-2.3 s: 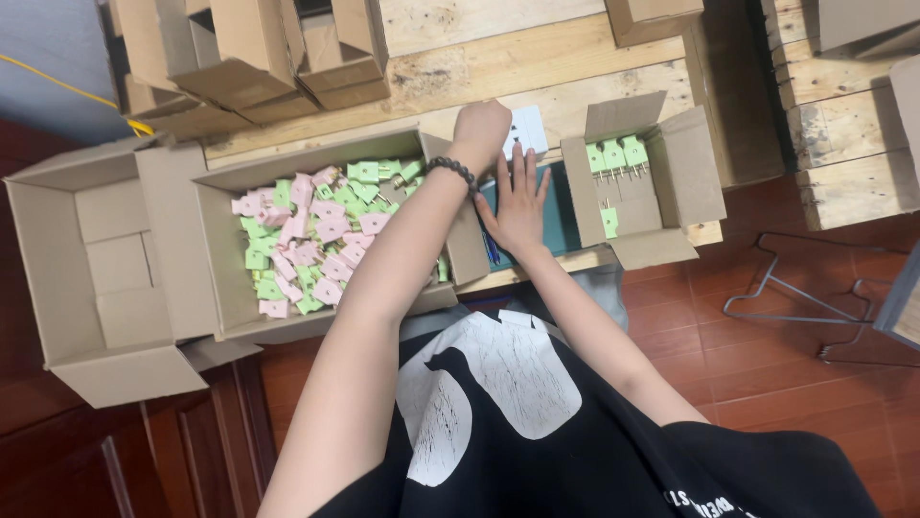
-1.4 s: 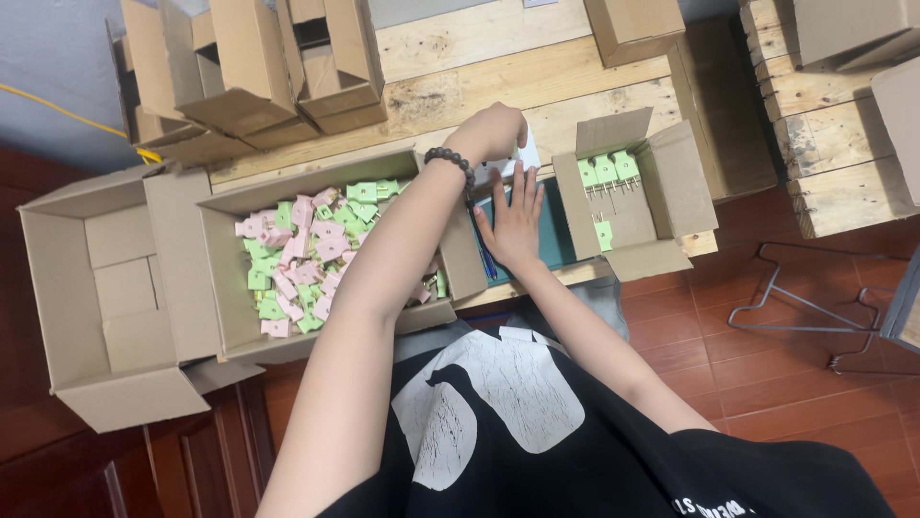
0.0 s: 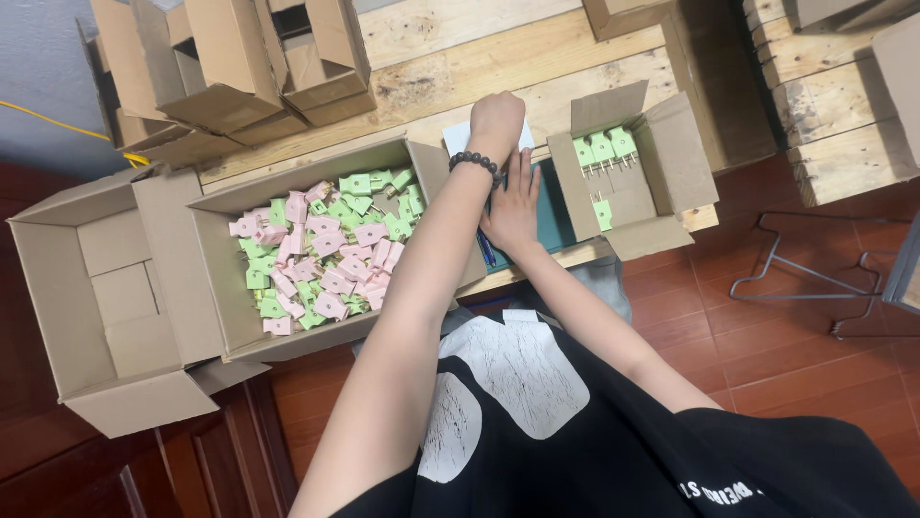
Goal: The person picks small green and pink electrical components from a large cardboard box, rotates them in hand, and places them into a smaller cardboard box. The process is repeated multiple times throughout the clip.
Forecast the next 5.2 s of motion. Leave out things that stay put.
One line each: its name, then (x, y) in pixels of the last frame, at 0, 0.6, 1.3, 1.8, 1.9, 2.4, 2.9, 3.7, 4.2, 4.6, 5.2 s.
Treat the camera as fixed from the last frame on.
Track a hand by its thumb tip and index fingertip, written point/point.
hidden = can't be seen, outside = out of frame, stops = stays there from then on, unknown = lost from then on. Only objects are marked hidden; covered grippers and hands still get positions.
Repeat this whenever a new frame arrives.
green two-pin plug: hidden (486, 211) (631, 205) (617, 223) stops
green two-pin plug: (402, 178) (402, 178) (402, 178) (402, 178) (402, 178) (408, 184) (415, 191) (498, 235) (502, 246) stops
left hand: (500, 120)/(510, 124) (486, 213)/(493, 186) (401, 254)/(399, 230) (382, 251)/(378, 229) (375, 240)/(373, 218) (404, 190)/(398, 178) (401, 206)/(403, 177) (482, 269)/(469, 216) (495, 272)/(468, 253) (500, 262)/(484, 226) (497, 277)/(478, 229)
right hand: (474, 196)/(494, 152) (491, 198)/(488, 186) (633, 203)/(631, 184) (620, 209)/(612, 186) (616, 205)/(610, 181) (585, 209)/(589, 189) (519, 265)/(511, 249) (511, 245)/(517, 203) (519, 247)/(511, 232) (517, 265)/(520, 225) (518, 254)/(527, 223)

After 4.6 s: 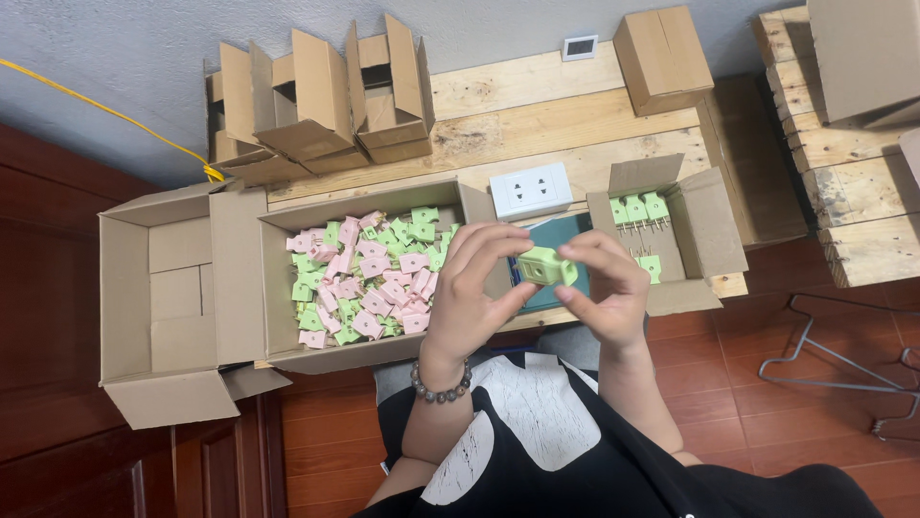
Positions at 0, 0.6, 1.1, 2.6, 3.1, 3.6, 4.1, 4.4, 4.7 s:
green two-pin plug: (546, 268) (545, 268) (561, 261) (553, 272) (570, 271) (547, 280) (546, 279) (550, 291) (547, 281)
left hand: (541, 280)/(533, 243) (538, 290)/(525, 247) (546, 286)/(540, 239) (536, 279)/(534, 248) (558, 298)/(555, 261) (527, 287)/(518, 252) (529, 297)/(515, 263) (533, 307)/(518, 277) (529, 294)/(520, 261)
right hand: (556, 286)/(561, 250) (557, 276)/(567, 251) (583, 265)/(587, 237) (561, 293)/(581, 254) (568, 286)/(585, 238) (561, 302)/(571, 267) (576, 293)/(575, 254) (579, 305)/(569, 273) (564, 303)/(581, 258)

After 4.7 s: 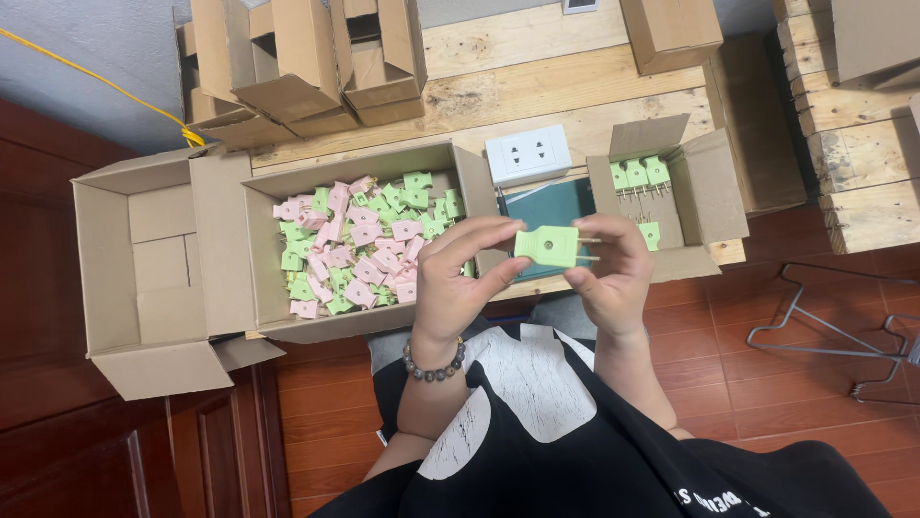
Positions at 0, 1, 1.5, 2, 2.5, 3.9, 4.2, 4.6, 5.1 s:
left hand: (528, 259)/(519, 225) (542, 271)/(523, 234) (569, 269)/(553, 218) (557, 263)/(539, 218) (552, 283)/(532, 231) (549, 271)/(531, 214) (547, 262)/(545, 221) (544, 260)/(544, 228) (544, 275)/(542, 241)
right hand: (565, 270)/(583, 223) (587, 268)/(577, 231) (576, 254)/(572, 210) (584, 253)/(581, 204) (576, 266)/(562, 233) (573, 259)/(582, 233) (564, 277)/(592, 243) (550, 285)/(579, 255) (558, 251)/(557, 224)

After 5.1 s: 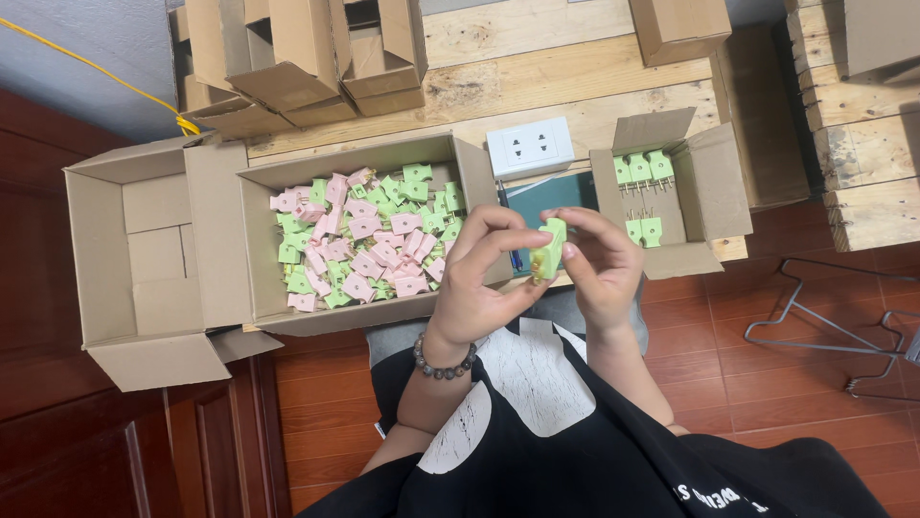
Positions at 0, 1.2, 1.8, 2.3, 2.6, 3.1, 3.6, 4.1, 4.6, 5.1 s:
green two-pin plug: (548, 249) (553, 239) (505, 117) hidden hidden hidden hidden hidden hidden hidden
left hand: (549, 269)/(547, 234) (553, 261)/(550, 214) (527, 126)/(509, 104) (510, 155)/(507, 139) (520, 146)/(521, 145) (511, 142)/(514, 145) (527, 126)/(544, 126) (549, 132)/(553, 134) (542, 156)/(541, 135) (537, 147)/(532, 129)
right hand: (563, 244)/(562, 216) (573, 234)/(580, 218) (493, 196)/(504, 156) (495, 195)/(505, 159) (499, 198)/(511, 172) (498, 196)/(509, 168) (500, 199)/(505, 163) (505, 198)/(515, 180) (503, 196)/(513, 178) (505, 198)/(512, 169)

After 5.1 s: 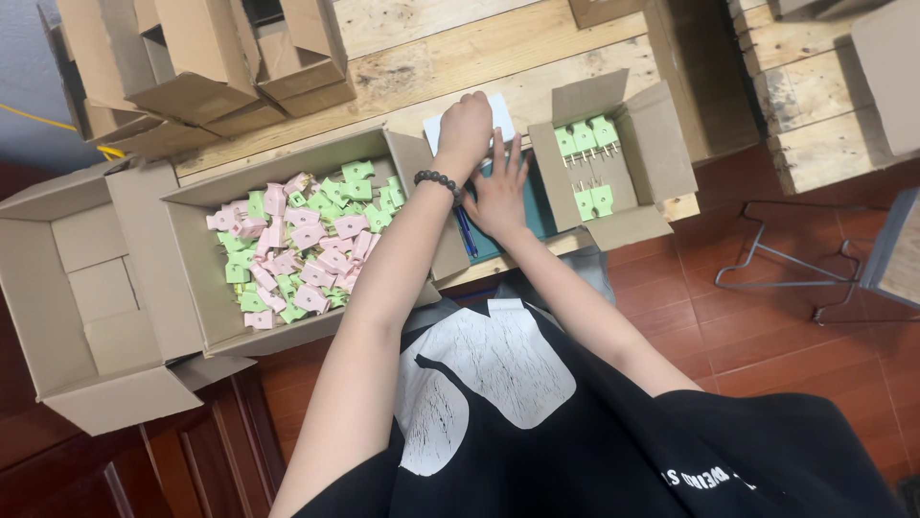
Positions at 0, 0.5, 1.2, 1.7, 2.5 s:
green two-pin plug: hidden (463, 135) (620, 164) (626, 194) hidden
left hand: (486, 128)/(478, 110) (479, 148)/(461, 119) (462, 239)/(458, 196) (454, 246)/(455, 218) (428, 241)/(432, 220)
right hand: (459, 187)/(462, 155) (474, 175)/(479, 138) (629, 182)/(627, 159) (634, 185)/(633, 178) (607, 189)/(615, 181)

